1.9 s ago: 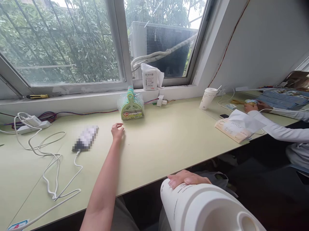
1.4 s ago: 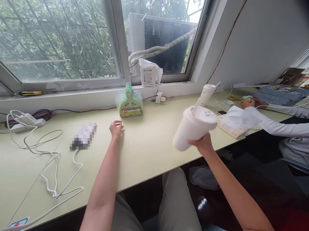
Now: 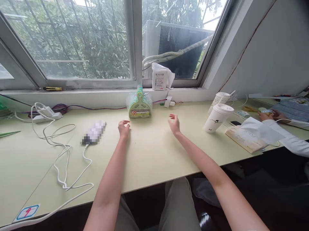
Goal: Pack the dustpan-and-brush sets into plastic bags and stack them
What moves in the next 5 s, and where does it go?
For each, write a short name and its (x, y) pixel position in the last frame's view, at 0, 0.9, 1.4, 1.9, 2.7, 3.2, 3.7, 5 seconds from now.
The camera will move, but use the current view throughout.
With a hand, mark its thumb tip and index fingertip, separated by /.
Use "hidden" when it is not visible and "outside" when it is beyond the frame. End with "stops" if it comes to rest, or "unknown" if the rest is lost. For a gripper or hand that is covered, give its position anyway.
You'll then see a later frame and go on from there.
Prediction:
light green dustpan: (140, 108) (141, 112) (144, 126) (146, 130) (148, 125) (155, 123) (147, 127) (138, 125)
light green hand brush: (140, 109) (141, 114) (144, 127) (146, 131) (148, 126) (155, 124) (148, 127) (160, 131)
colorful paper label: (140, 114) (142, 119) (145, 133) (148, 136) (152, 131) (158, 127) (151, 132) (187, 124)
clear plastic bag: (140, 107) (141, 111) (144, 124) (146, 129) (145, 124) (88, 123) (90, 134) (90, 134)
left hand: (128, 124)/(130, 122) (125, 125)/(127, 121) (129, 122)/(137, 125) (140, 128)/(140, 126) (134, 122)/(137, 125) (108, 125)/(115, 124) (140, 125)/(142, 127) (129, 125)/(129, 121)
right hand: (174, 121)/(175, 115) (154, 112)/(154, 113) (157, 122)/(157, 124) (158, 122)/(159, 121) (153, 127)/(157, 124) (160, 124)/(162, 123) (153, 126)/(155, 127) (163, 118)/(160, 122)

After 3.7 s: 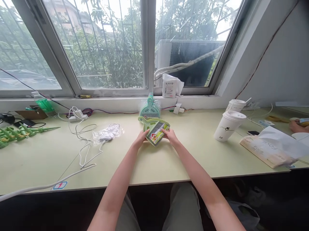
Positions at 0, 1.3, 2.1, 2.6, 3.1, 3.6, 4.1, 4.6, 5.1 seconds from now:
light green dustpan: (155, 129) (147, 127) (151, 137) (166, 141) (166, 139) (165, 136) (148, 127) (144, 126) (141, 126)
light green hand brush: (155, 130) (166, 133) (180, 139) (167, 141) (167, 140) (163, 137) (149, 128) (146, 127) (143, 127)
colorful paper label: (158, 134) (192, 128) (192, 128) (192, 128) (192, 128) (192, 128) (191, 127) (171, 130) (163, 136)
left hand: (149, 127)/(150, 129) (139, 127)/(139, 123) (139, 132)/(139, 135) (155, 137)/(156, 132) (151, 136)/(155, 138) (159, 132)/(157, 126) (146, 129)/(143, 123) (142, 131)/(138, 123) (139, 127)/(135, 122)
right hand: (161, 129)/(162, 130) (169, 122)/(167, 125) (174, 135)/(176, 134) (160, 136)/(162, 136) (160, 137)/(161, 137) (161, 130)/(163, 129) (183, 130)/(186, 128) (174, 130)/(173, 129) (162, 133)/(163, 130)

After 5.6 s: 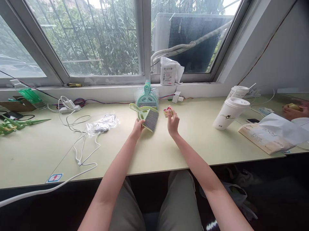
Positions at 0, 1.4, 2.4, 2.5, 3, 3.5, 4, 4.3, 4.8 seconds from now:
light green dustpan: (147, 117) (154, 116) (154, 122) (154, 122) (152, 124) (152, 120) (153, 114) (155, 112) (160, 110)
light green hand brush: (148, 118) (155, 116) (155, 121) (155, 121) (153, 123) (153, 120) (153, 114) (156, 113) (161, 110)
colorful paper label: (168, 112) (157, 118) (158, 121) (158, 122) (156, 122) (155, 121) (156, 117) (159, 116) (163, 114)
clear plastic bag: (102, 124) (102, 124) (121, 125) (122, 125) (122, 124) (135, 115) (142, 107) (148, 107) (156, 108)
left hand: (145, 121)/(144, 117) (131, 119)/(127, 114) (136, 125)/(134, 123) (132, 126)/(132, 121) (131, 124)/(134, 119) (142, 118)/(141, 113) (142, 114)/(143, 111) (151, 119)/(154, 117) (157, 119)/(159, 116)
right hand: (167, 112)/(166, 108) (158, 119)/(161, 117) (161, 122)/(161, 118) (160, 123)/(161, 119) (158, 124)/(159, 120) (156, 121)/(158, 118) (157, 118)/(159, 116) (159, 117)/(161, 117) (163, 116)/(164, 114)

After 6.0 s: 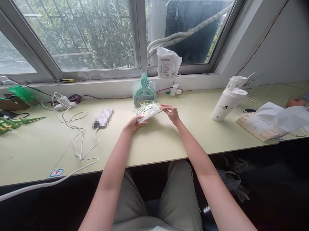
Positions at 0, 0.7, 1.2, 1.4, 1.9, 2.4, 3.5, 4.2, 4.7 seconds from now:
light green dustpan: (148, 112) (151, 107) (133, 105) (119, 93) (111, 90) (112, 93) (111, 90) stops
light green hand brush: (148, 112) (151, 107) (133, 107) (119, 94) (111, 91) stops
colorful paper label: (149, 114) (152, 112) (134, 110) (118, 99) (111, 95) stops
clear plastic bag: (148, 111) (151, 105) (132, 105) (118, 92) (109, 89) (111, 92) (111, 90) stops
teal dustpan: (144, 94) (144, 94) (144, 94) (144, 94) (144, 94) (144, 94) (144, 94) (143, 97) (137, 110)
teal hand brush: (144, 96) (144, 96) (144, 96) (144, 96) (144, 96) (144, 96) (144, 96) (144, 99) (138, 112)
colorful paper label: (144, 103) (144, 103) (144, 103) (144, 103) (144, 103) (144, 103) (144, 103) (144, 104) (139, 117)
clear plastic bag: (144, 93) (144, 93) (144, 93) (144, 93) (144, 93) (144, 93) (144, 93) (144, 96) (137, 109)
left hand: (144, 117)/(146, 114) (146, 116)/(145, 113) (124, 117)/(123, 112) (109, 117)/(110, 111) (108, 120)/(114, 113) (109, 118)/(113, 114) (111, 117)/(114, 115) (113, 118)/(118, 116) (130, 118)/(129, 113)
right hand: (162, 109)/(160, 108) (161, 111)/(163, 106) (144, 108)/(145, 106) (131, 99)/(132, 98) (122, 96)/(121, 94) (121, 97)/(122, 96) (150, 102)/(152, 97) (152, 104)/(154, 104) (150, 112)/(149, 113)

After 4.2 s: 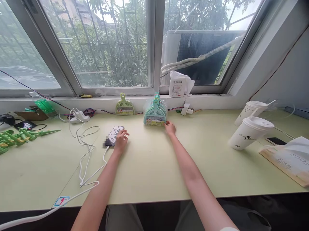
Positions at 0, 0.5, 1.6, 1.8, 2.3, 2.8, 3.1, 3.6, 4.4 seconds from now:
teal dustpan: (155, 116) (149, 130) (154, 136) (154, 136) (157, 144) (163, 131) (155, 135) (161, 142) (155, 143)
teal hand brush: (155, 117) (150, 132) (155, 136) (154, 136) (158, 143) (164, 131) (156, 136) (162, 143) (158, 142)
colorful paper label: (155, 123) (151, 138) (160, 137) (162, 138) (167, 142) (171, 134) (175, 133) (189, 138) (189, 138)
clear plastic bag: (155, 114) (149, 129) (152, 135) (148, 135) (124, 141) (117, 144) stops
left hand: (125, 137)/(130, 136) (143, 139)/(141, 133) (139, 130)/(143, 133) (135, 128)/(140, 132) (138, 131)/(137, 134) (142, 131)/(137, 127) (148, 134)/(149, 134) (154, 137)/(155, 134) (154, 139)/(154, 132)
right hand: (164, 123)/(166, 123) (163, 133)/(161, 134) (163, 137)/(165, 132) (164, 138)/(165, 133) (167, 142)/(165, 136) (171, 134)/(173, 130) (176, 131)/(174, 134) (174, 130)/(169, 132) (164, 132)/(161, 135)

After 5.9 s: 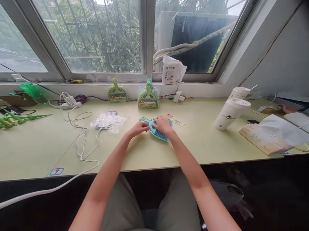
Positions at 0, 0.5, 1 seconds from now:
left hand: (150, 128)/(146, 131) (145, 128)/(150, 128) (146, 124)/(147, 120)
right hand: (153, 124)/(155, 124) (151, 126)/(151, 126) (152, 126)/(151, 118)

